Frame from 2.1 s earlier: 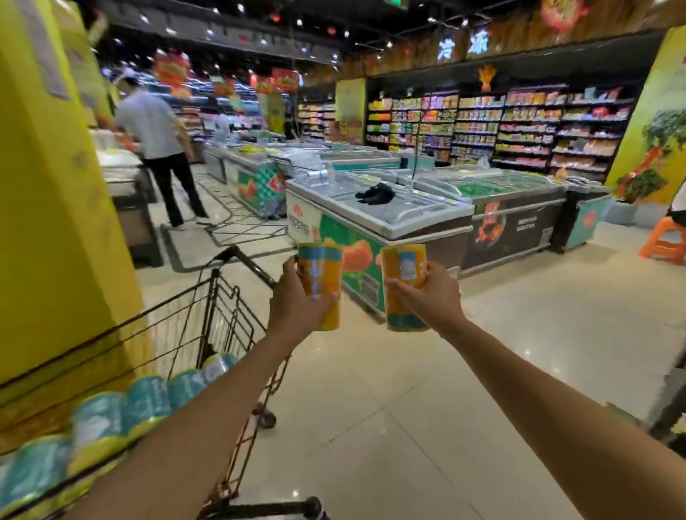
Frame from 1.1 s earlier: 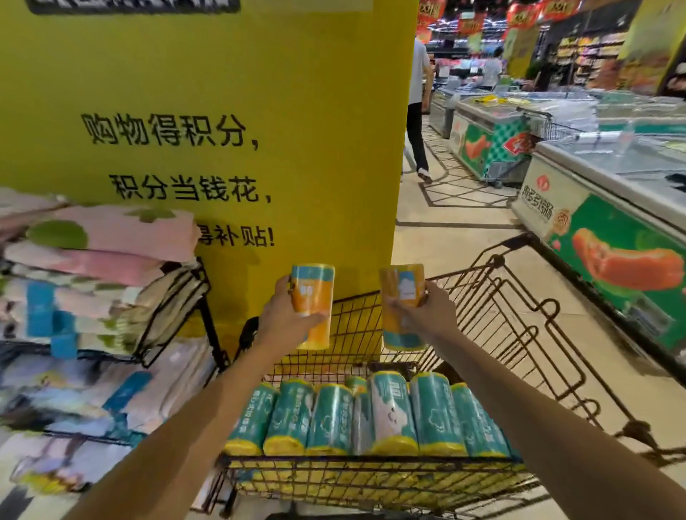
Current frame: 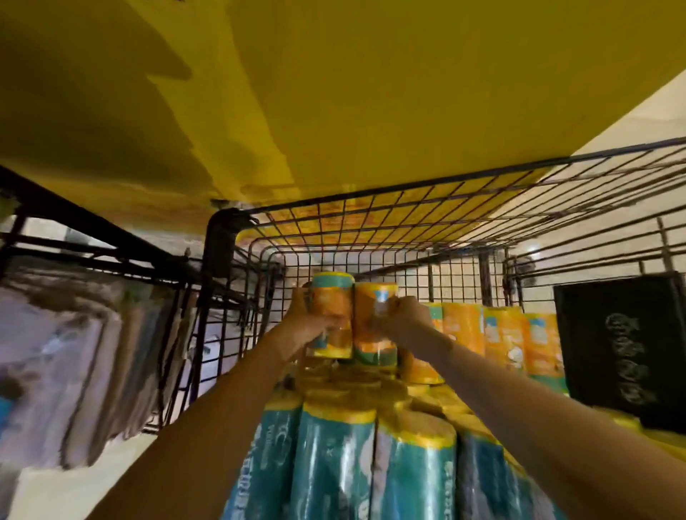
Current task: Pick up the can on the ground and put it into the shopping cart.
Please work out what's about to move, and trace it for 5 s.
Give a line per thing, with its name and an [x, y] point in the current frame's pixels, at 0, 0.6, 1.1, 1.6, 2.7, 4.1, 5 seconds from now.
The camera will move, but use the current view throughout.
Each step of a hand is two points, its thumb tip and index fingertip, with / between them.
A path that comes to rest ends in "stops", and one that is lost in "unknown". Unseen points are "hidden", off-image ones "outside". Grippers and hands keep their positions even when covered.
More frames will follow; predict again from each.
orange can with teal band: [331, 314] [338, 330] [337, 334] [336, 337] hidden hidden hidden
orange can with teal band: [375, 323] [379, 339] [380, 338] [381, 338] hidden hidden hidden
left hand: [343, 325]/[317, 295] [353, 336]/[325, 307] [346, 338]/[321, 304] [337, 323]/[329, 293] unknown
right hand: [365, 319]/[380, 316] [362, 330]/[386, 319] [362, 332]/[387, 326] [383, 319]/[406, 317] unknown

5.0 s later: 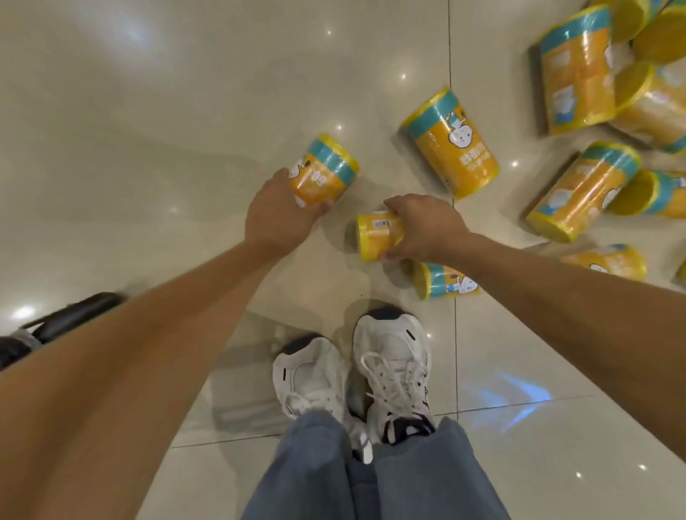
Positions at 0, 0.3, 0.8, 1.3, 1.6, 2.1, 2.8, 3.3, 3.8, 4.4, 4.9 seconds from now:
orange can with teal band: [319, 177] [319, 185] [293, 206] hidden hidden hidden hidden hidden hidden hidden hidden
orange can with teal band: [390, 234] [390, 239] [423, 211] hidden hidden hidden hidden hidden hidden hidden hidden
left hand: [330, 198]/[295, 184] [335, 201]/[296, 188] [316, 208]/[267, 211] unknown
right hand: [377, 257]/[386, 205] [375, 264]/[379, 214] [389, 219]/[429, 196] unknown

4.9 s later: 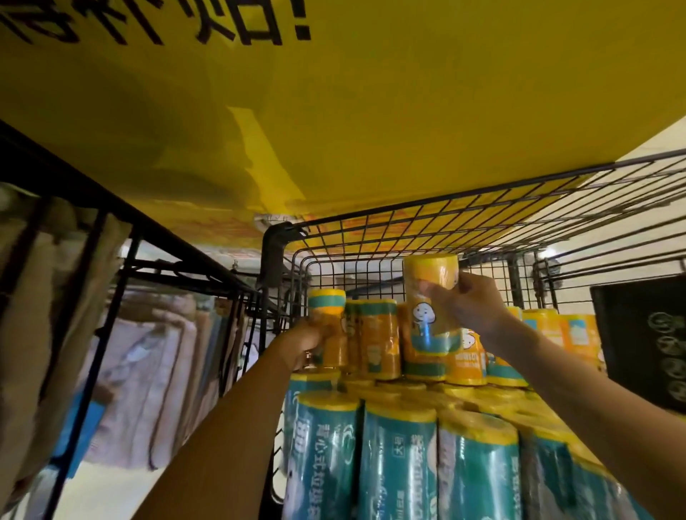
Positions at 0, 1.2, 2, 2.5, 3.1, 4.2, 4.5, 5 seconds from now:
orange can with teal band: [327, 328] [325, 334] [320, 335] [312, 340] [312, 340] [312, 340] [312, 340] hidden
orange can with teal band: [433, 305] [415, 317] [406, 318] [365, 317] [340, 325] [344, 340] [344, 340] hidden
left hand: [344, 324]/[334, 327] [331, 331]/[312, 315] [333, 318]/[331, 317] [313, 305]/[286, 257] [262, 335]/[230, 275] [305, 323]/[265, 262] [396, 312]/[351, 213] outside
right hand: [416, 284]/[428, 288] [396, 298]/[407, 298] [387, 296]/[405, 304] [346, 290]/[382, 296] [312, 310]/[339, 315] [353, 304]/[372, 276] [445, 291]/[476, 239] unknown

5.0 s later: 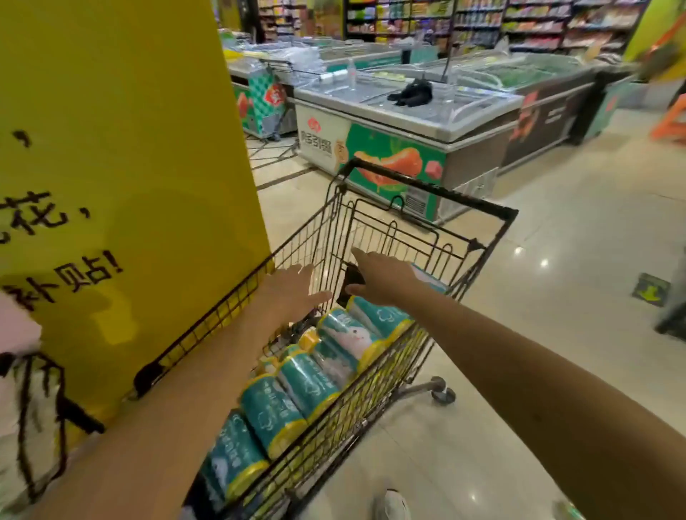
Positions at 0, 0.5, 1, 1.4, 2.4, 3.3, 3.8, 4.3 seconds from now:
orange can with teal band: hidden outside outside outside outside [644, 503] outside outside
left hand: [340, 290]/[316, 261] [673, 396]/[623, 331] outside outside outside [664, 509]/[648, 505] outside outside
right hand: [349, 286]/[358, 247] outside outside outside outside outside outside outside

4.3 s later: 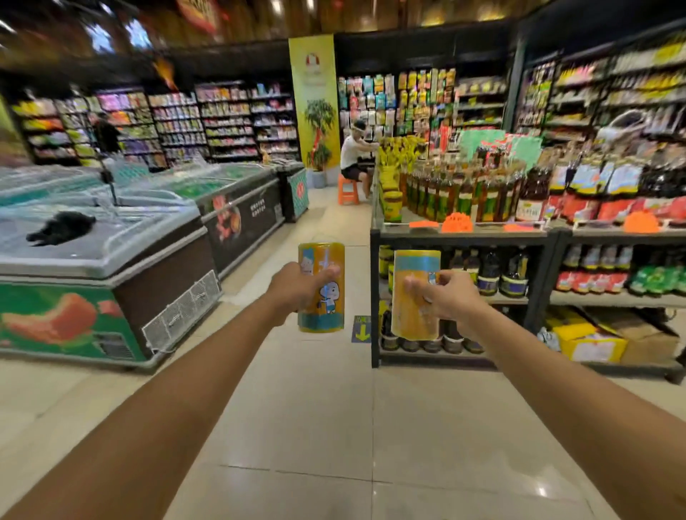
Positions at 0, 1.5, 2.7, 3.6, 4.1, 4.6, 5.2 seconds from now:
orange can with teal band: [322, 287] hidden outside outside outside outside outside
orange can with teal band: [416, 295] outside outside outside outside outside outside
right hand: [406, 275]/[416, 277] outside outside outside outside outside outside

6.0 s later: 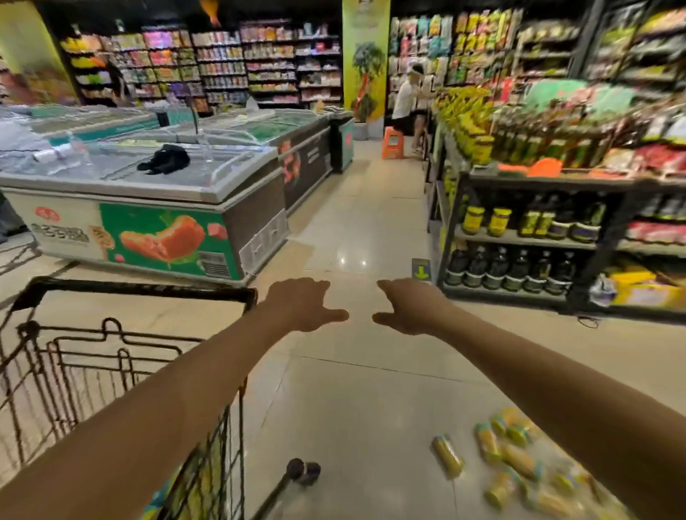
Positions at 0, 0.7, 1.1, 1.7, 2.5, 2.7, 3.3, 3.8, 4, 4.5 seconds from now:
orange can with teal band: [447, 456] [447, 456] [447, 456] [447, 456] [446, 446] [447, 417] [456, 285] [464, 154] [460, 134] [411, 154]
orange can with teal band: [488, 442] [488, 442] [488, 442] [488, 442] [483, 433] [481, 410] [495, 275] [521, 145] [521, 123] [453, 142]
left hand: [351, 310]/[331, 277] [500, 357]/[474, 335] [475, 385]/[451, 364] [460, 449]/[434, 429] [460, 442]/[438, 422] [460, 413]/[439, 393] [469, 279]/[445, 258] [479, 154]/[455, 125] [473, 133]/[450, 102] [426, 151]/[390, 113]
right hand: [368, 312]/[378, 282] [546, 362]/[556, 357] [512, 390]/[523, 386] [480, 445]/[494, 429] [480, 438]/[489, 421] [479, 414]/[489, 397] [492, 275]/[507, 258] [516, 149]/[540, 124] [513, 128]/[537, 99] [450, 154]/[454, 124]

